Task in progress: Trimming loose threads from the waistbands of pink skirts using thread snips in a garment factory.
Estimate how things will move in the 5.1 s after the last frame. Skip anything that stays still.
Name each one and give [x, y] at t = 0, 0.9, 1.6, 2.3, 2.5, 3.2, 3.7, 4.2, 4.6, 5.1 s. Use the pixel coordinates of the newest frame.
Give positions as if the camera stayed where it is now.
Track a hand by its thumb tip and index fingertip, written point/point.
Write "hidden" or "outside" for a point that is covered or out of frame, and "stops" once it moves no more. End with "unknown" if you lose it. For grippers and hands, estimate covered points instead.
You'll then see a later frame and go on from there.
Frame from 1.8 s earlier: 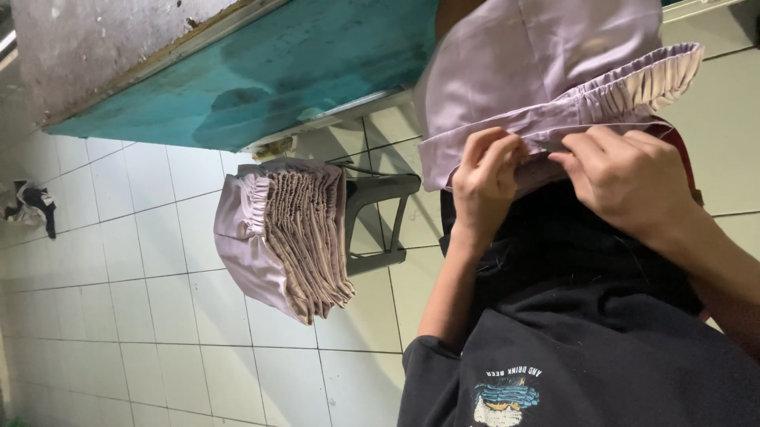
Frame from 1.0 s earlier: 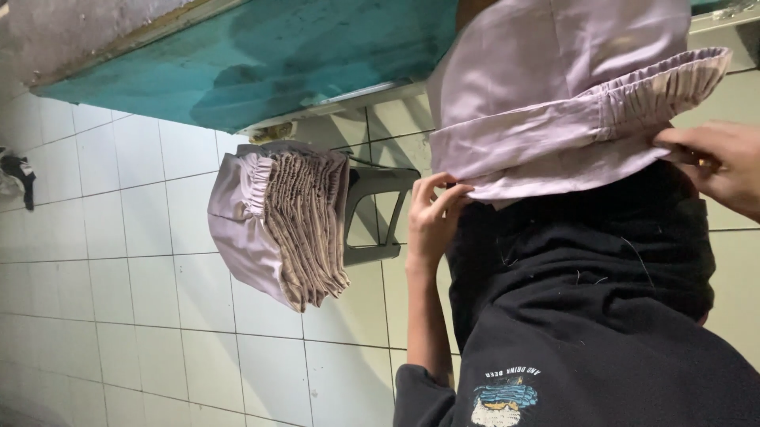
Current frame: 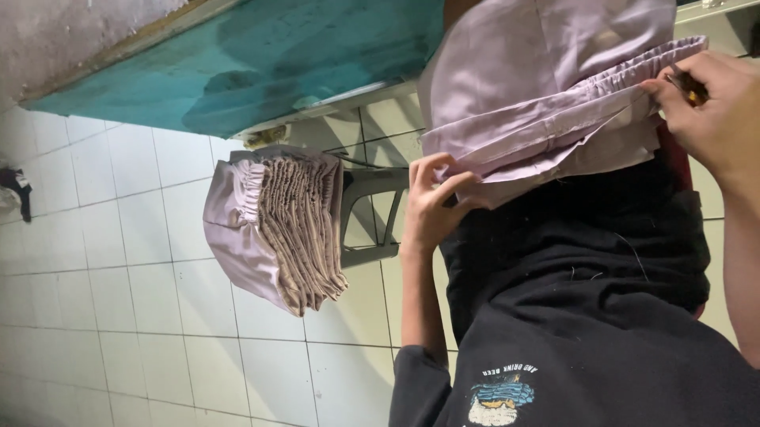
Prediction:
yellow thread snips: [689, 88] [693, 76] [688, 83] [597, 187] [580, 181] [567, 165] [635, 155] [629, 154] [628, 152] [605, 138]
left hand: [489, 199]/[477, 178] [545, 180]/[537, 175] [525, 174]/[530, 181] [512, 174]/[521, 175] [517, 172]/[521, 174] [512, 181]/[508, 176] [453, 209]/[448, 196] [468, 180]/[470, 180] [462, 179]/[468, 179] [456, 148]/[455, 150]
right hand: [641, 79]/[664, 88] [647, 66]/[671, 72] [644, 76]/[674, 89] [572, 195]/[589, 169] [563, 190]/[576, 160] [563, 175]/[592, 165] [627, 157]/[611, 132] [607, 169]/[610, 134] [628, 149]/[609, 139] [585, 131]/[589, 121]

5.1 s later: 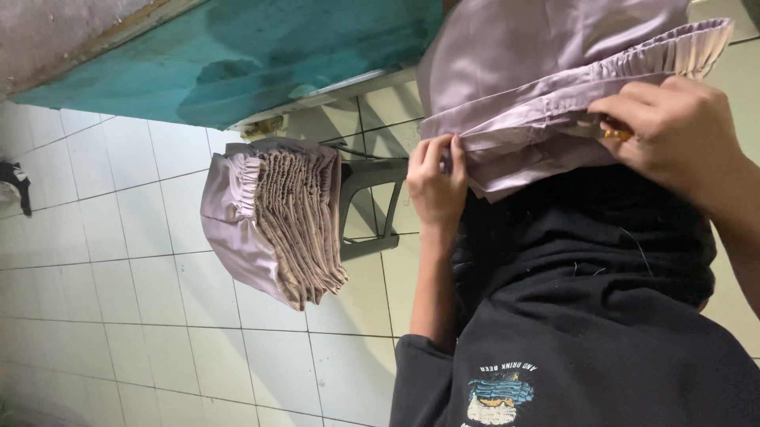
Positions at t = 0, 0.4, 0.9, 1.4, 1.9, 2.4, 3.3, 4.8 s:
yellow thread snips: [612, 127] [597, 103] [600, 103] [580, 140] [547, 149] [550, 139] [629, 103] [735, 85]
left hand: [456, 139]/[454, 141] [548, 150]/[539, 136] [526, 128]/[522, 128] [508, 133]/[511, 130] [508, 135]/[512, 135] [507, 134]/[507, 131] [505, 203]/[478, 176] [474, 152]/[455, 126]
right hand: [591, 120]/[596, 109] [584, 110]/[599, 89] [583, 112]/[601, 88] [560, 156]/[592, 117] [538, 155]/[560, 147] [542, 146]/[566, 143] [614, 124]/[637, 91] [670, 84]/[698, 53]

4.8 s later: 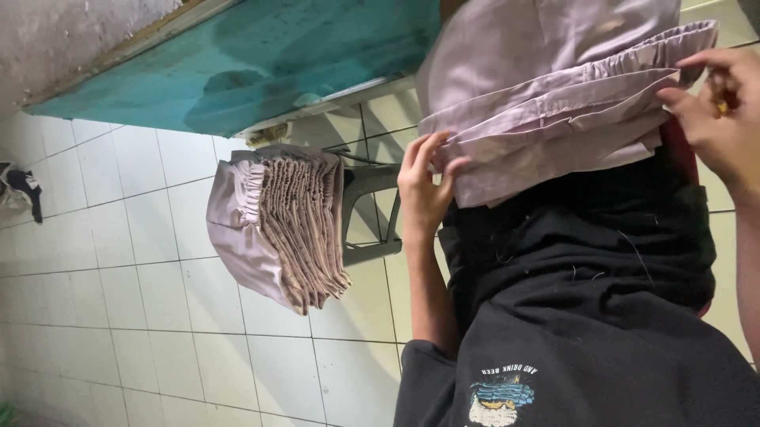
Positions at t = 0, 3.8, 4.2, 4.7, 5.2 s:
pink satin skirt: [552, 95] [138, 271] [154, 266] [117, 273] [202, 210]
yellow thread snips: [721, 93] hidden [232, 148] [256, 89] outside
left hand: [468, 159]/[449, 134] [181, 295]/[186, 286] [265, 277]/[268, 273] [291, 195]/[234, 186] [313, 152]/[264, 146]
right hand: [658, 92]/[684, 62] [190, 181]/[205, 149] [229, 177]/[239, 149] [242, 104]/[260, 96] outside

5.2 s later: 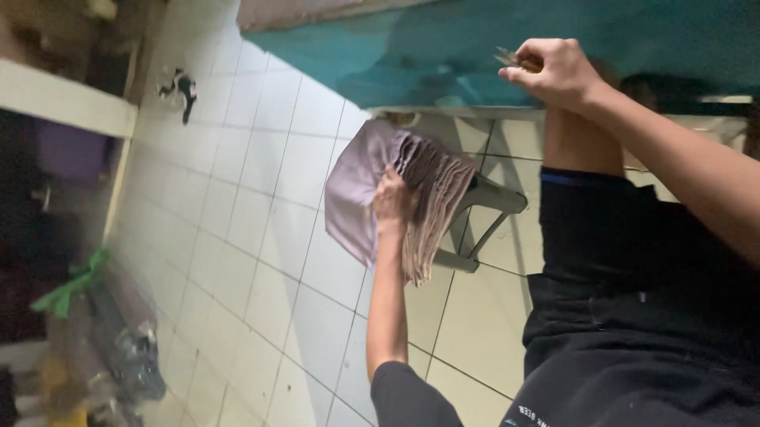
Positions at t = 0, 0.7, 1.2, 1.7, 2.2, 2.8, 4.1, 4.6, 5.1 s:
pink satin skirt: [360, 190] [370, 177] [336, 214] stops
pink satin skirt: hidden hidden outside outside outside [757, 243] [725, 224] [699, 222] [695, 223]
yellow thread snips: [518, 61] [708, 89] outside outside outside outside outside outside outside
left hand: [422, 188]/[386, 166] [440, 165]/[400, 139] outside outside outside [647, 297]/[635, 306] [628, 221]/[628, 211] [632, 306]/[627, 276] [730, 298]/[738, 287]
right hand: [502, 72]/[518, 71] [684, 100]/[688, 88] outside outside outside outside outside outside outside

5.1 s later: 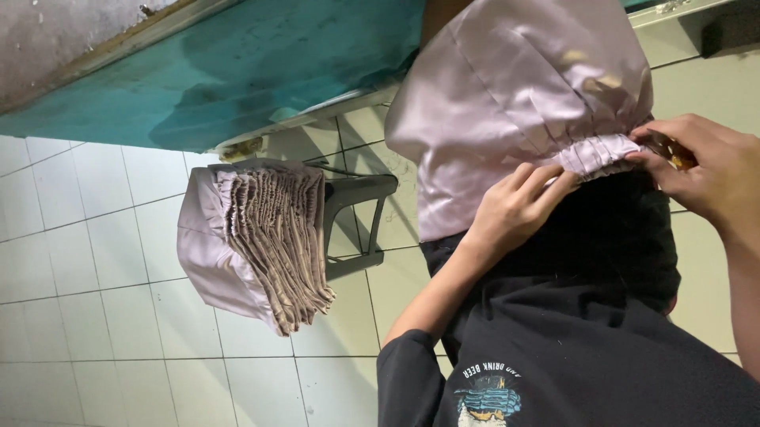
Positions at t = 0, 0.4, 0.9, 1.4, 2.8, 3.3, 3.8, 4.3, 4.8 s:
yellow thread snips: [671, 149] [660, 176] [590, 203] [589, 205] [589, 182] [587, 132] [565, 157] [576, 161] [606, 200]
left hand: [570, 184]/[571, 171] [558, 191]/[553, 182] [558, 200]/[554, 192] [558, 204]/[556, 198] [550, 183]/[548, 177] [536, 148]/[532, 142] [529, 157]/[532, 156] [536, 168]/[535, 165] [542, 186]/[542, 184]
right hand: [627, 153]/[638, 133] [616, 173]/[647, 139] [586, 214]/[609, 202] [586, 217]/[599, 198] [587, 183]/[580, 162] [572, 144]/[599, 114] [574, 160]/[598, 162] [574, 169]/[599, 157] [591, 207]/[617, 188]

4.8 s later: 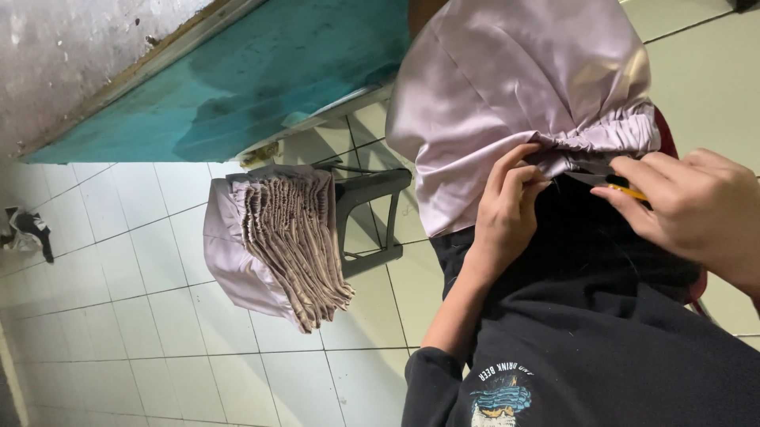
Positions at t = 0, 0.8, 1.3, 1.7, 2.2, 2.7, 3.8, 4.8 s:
pink satin skirt: [520, 104] [521, 105] [517, 100] [517, 115] [514, 117] [517, 117] [509, 119] [536, 108]
yellow thread snips: [612, 185] [592, 185] [632, 135] [625, 124] [610, 153] [575, 184] [515, 184] [684, 140]
left hand: [538, 176]/[538, 175] [533, 175]/[534, 175] [467, 153]/[473, 156] [363, 177]/[338, 173] [495, 178]/[478, 160] [481, 190]/[476, 190] [388, 271]/[368, 248] [433, 228]/[435, 211]
right hand: [595, 194]/[623, 172] [579, 190]/[609, 183] [627, 136]/[612, 99] [621, 120]/[599, 83] [607, 142]/[598, 111] [567, 182]/[568, 156] [518, 197]/[521, 168] [672, 131]/[657, 104]

